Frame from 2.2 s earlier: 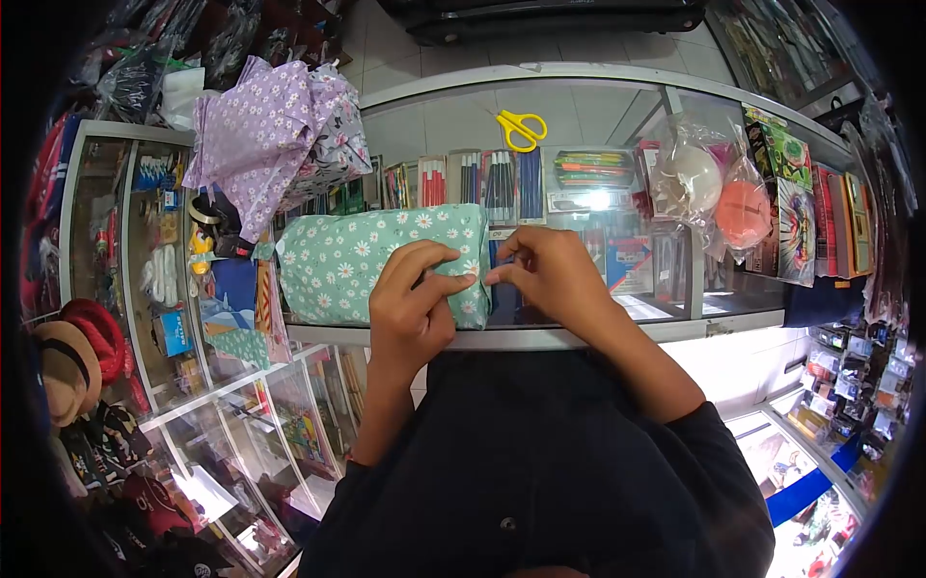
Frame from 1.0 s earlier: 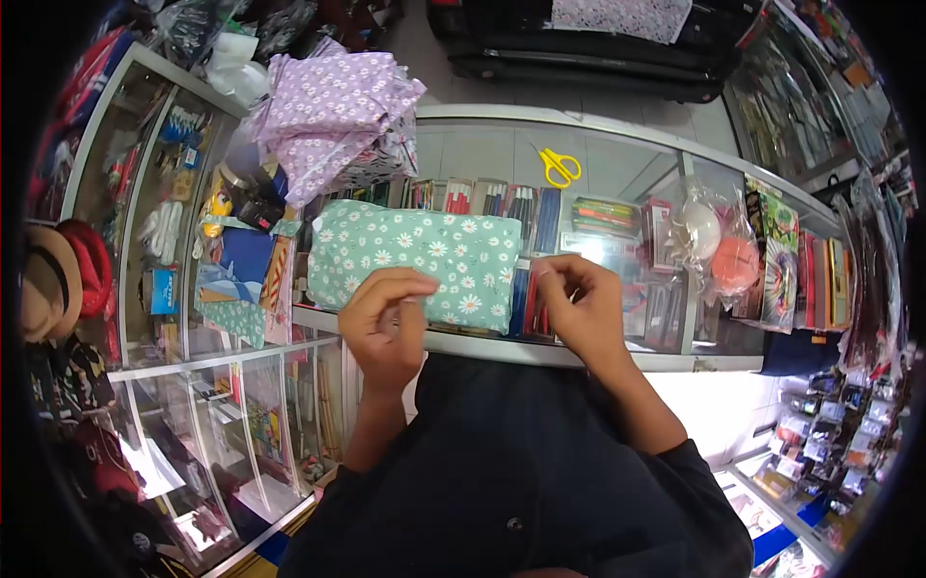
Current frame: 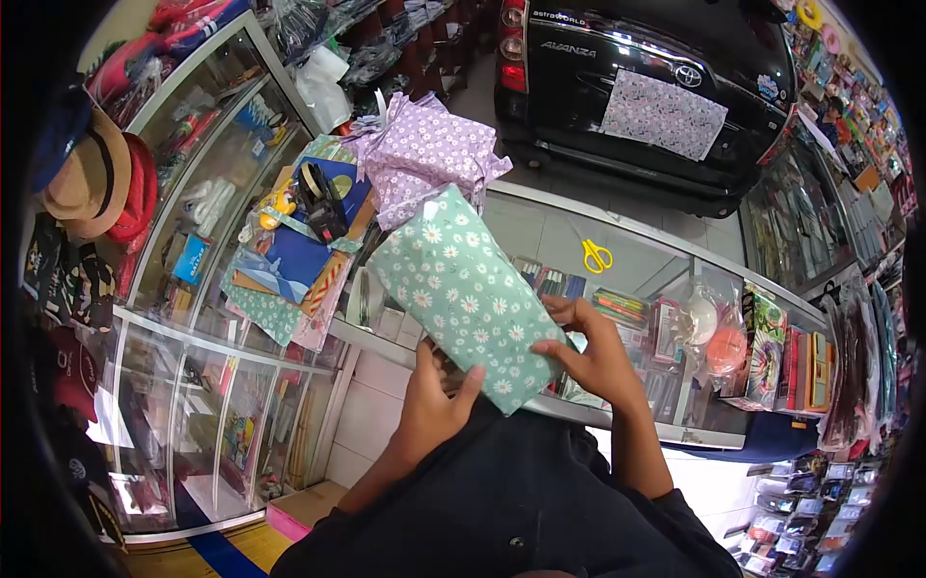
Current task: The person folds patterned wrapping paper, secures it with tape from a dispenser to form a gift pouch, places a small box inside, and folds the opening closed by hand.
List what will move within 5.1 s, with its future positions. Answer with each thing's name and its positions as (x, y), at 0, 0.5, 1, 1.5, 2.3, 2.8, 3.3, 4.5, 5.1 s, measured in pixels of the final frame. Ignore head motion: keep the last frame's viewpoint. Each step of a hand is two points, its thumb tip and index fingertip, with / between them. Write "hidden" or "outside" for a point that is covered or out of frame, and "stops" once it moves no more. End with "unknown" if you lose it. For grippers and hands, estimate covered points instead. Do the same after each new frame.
green daisy-patterned paper gift pouch: (466, 299) (534, 345) (516, 362) (514, 335) (520, 323) (526, 310) (525, 304) (569, 236) (537, 219)
left hand: (481, 369)/(455, 339) (492, 376)/(478, 324) (477, 349)/(466, 297) (499, 384)/(493, 289) (492, 352)/(461, 266) (495, 351)/(477, 278) (494, 341)/(472, 267) (520, 272)/(513, 243) (518, 248)/(533, 217)
right hand: (534, 351)/(558, 324) (551, 382)/(575, 300) (563, 439)/(600, 352) (571, 410)/(568, 379) (539, 363)/(557, 297) (559, 367)/(600, 271) (586, 331)/(584, 301) (586, 281)/(607, 256) (555, 257)/(583, 238)

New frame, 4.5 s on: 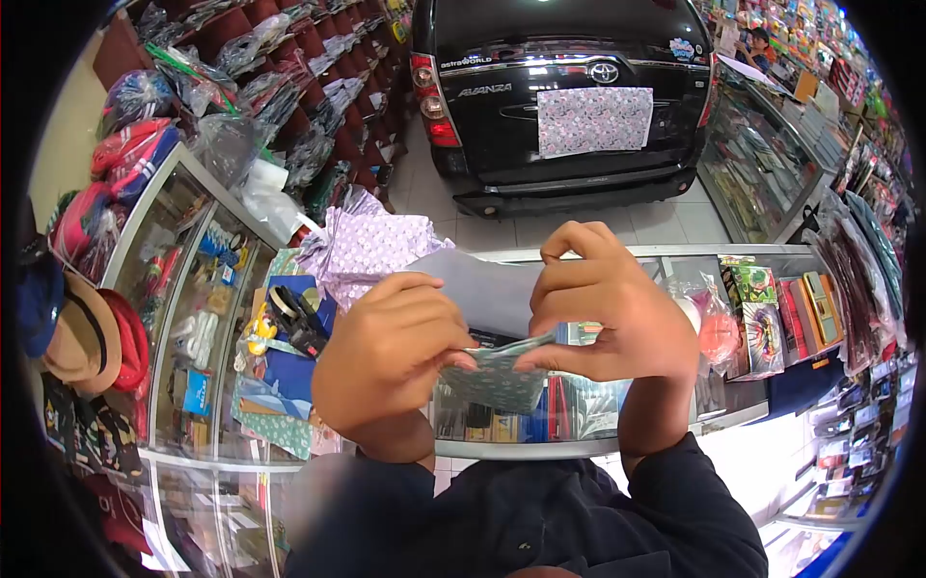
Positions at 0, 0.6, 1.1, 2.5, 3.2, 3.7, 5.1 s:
green daisy-patterned paper gift pouch: (495, 335) (476, 330) (489, 350) (475, 350) (476, 359) (472, 361) (471, 345)
left hand: (470, 369)/(454, 348) (463, 347)/(465, 317) (478, 375)/(477, 347) (464, 359)/(454, 344) (466, 387)/(457, 360) (460, 370)/(425, 353) (441, 400)/(442, 272)
right hand: (530, 360)/(543, 332) (499, 343)/(517, 321) (511, 361)/(515, 343) (491, 361)/(500, 347) (485, 375)/(496, 368) (496, 363)/(519, 352) (522, 351)/(512, 329)

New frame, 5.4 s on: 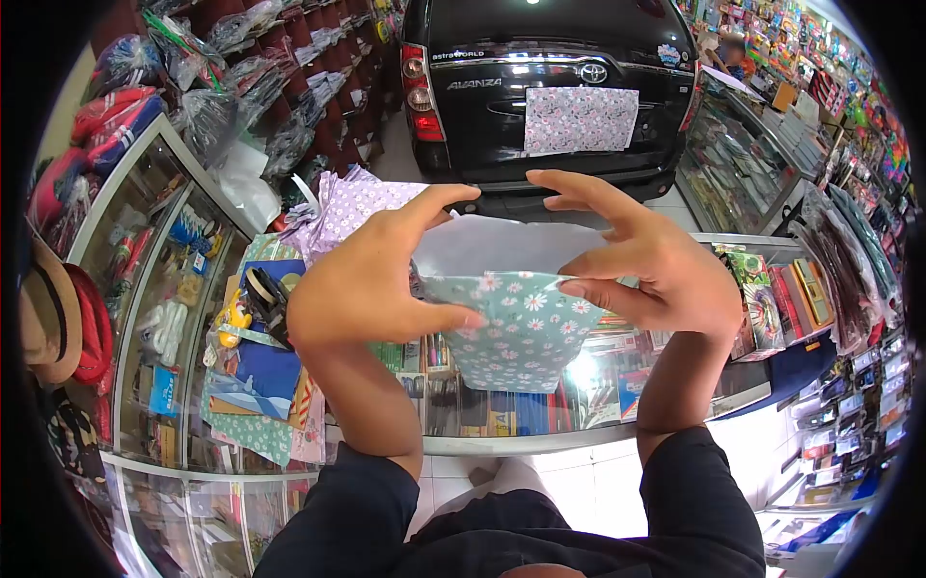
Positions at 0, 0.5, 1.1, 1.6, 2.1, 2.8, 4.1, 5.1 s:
green daisy-patterned paper gift pouch: (514, 303) (513, 311) (520, 297) (528, 302) (530, 306) (532, 300) (528, 303) (519, 284)
left hand: (470, 328)/(473, 192) (452, 289)/(489, 229) (457, 286)/(498, 236) (504, 280)/(502, 245) (506, 275)/(503, 253) (507, 259)/(514, 227) (505, 273)/(482, 262) (489, 251)/(463, 247)
right hand: (576, 303)/(566, 286) (570, 292)/(572, 263) (567, 270)/(561, 226) (566, 271)/(563, 240) (573, 268)/(568, 257) (566, 261)/(566, 224) (572, 281)/(569, 242) (574, 276)/(618, 256)

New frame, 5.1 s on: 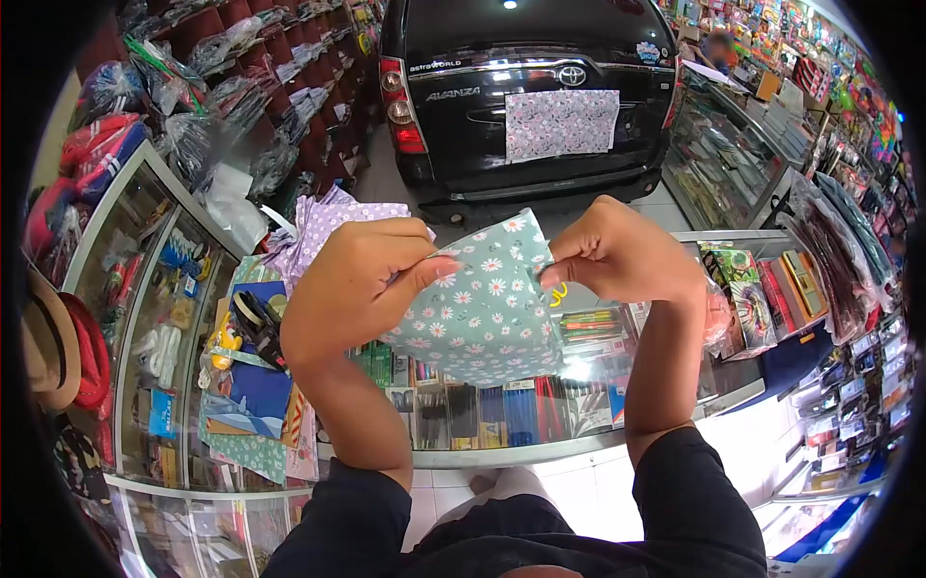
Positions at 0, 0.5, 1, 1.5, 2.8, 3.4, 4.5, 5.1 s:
green daisy-patterned paper gift pouch: (485, 303) (491, 306) (505, 319) (520, 324) (540, 248) (531, 248) (550, 260) (559, 260)
left hand: (451, 273)/(427, 270) (465, 275)/(444, 269) (493, 291)/(464, 282) (509, 308)/(493, 303) (530, 259)/(527, 205) (508, 209)/(506, 210) (546, 280)/(549, 239) (493, 198)/(504, 170)
right hand: (543, 291)/(588, 268) (530, 302)/(569, 272) (530, 273)/(531, 271) (535, 312)/(530, 294) (588, 198)/(611, 198) (588, 206)/(610, 215) (527, 145)/(585, 191) (522, 143)/(587, 193)

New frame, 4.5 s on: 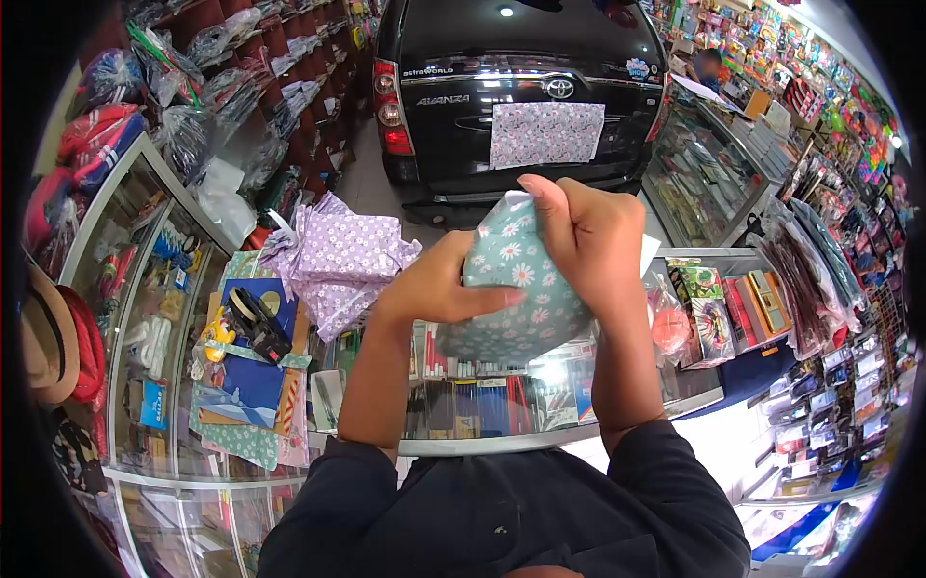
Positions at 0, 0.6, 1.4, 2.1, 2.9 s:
left hand: (516, 298)/(522, 262) (477, 236)/(487, 207) (494, 279)/(501, 216) (511, 269)/(514, 266) (512, 296)/(518, 219)
right hand: (507, 189)/(553, 228) (503, 187)/(555, 230) (502, 217)/(521, 225) (509, 188)/(520, 190) (535, 172)/(542, 155)

